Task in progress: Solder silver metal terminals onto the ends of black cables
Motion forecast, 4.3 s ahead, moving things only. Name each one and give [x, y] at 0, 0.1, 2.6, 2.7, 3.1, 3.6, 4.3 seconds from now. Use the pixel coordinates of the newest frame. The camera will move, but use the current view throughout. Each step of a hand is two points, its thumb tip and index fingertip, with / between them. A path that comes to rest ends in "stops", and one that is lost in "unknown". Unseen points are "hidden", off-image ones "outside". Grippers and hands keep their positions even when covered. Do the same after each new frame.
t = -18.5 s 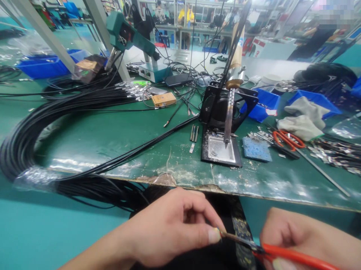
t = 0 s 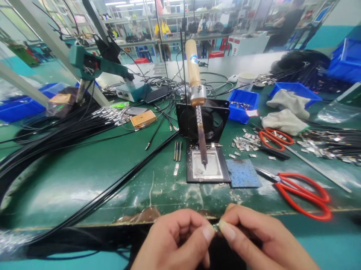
black cable with silver terminal: [216, 228] [216, 228] hidden [215, 231] [214, 233] [215, 235] [217, 236]
right hand: [211, 229]/[218, 239] [208, 230]/[215, 236] [236, 220]/[240, 238] [223, 226]/[231, 247] [220, 225]/[228, 249] stops

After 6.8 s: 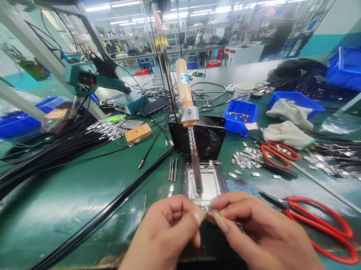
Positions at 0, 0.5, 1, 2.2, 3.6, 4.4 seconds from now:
black cable with silver terminal: [205, 211] [204, 211] [203, 213] [204, 207] [202, 201] [203, 201]
thin solder wire: [213, 214] [212, 216] [220, 218] hidden hidden hidden
left hand: [207, 207]/[200, 233] [204, 209]/[197, 235] [205, 212]/[198, 234] [205, 205]/[199, 226] [202, 199]/[196, 219] [203, 201]/[197, 219]
right hand: [219, 221]/[220, 228] [220, 223]/[223, 230] [222, 221]/[225, 230] [212, 219]/[210, 220] [211, 212]/[208, 215] [210, 213]/[208, 216]

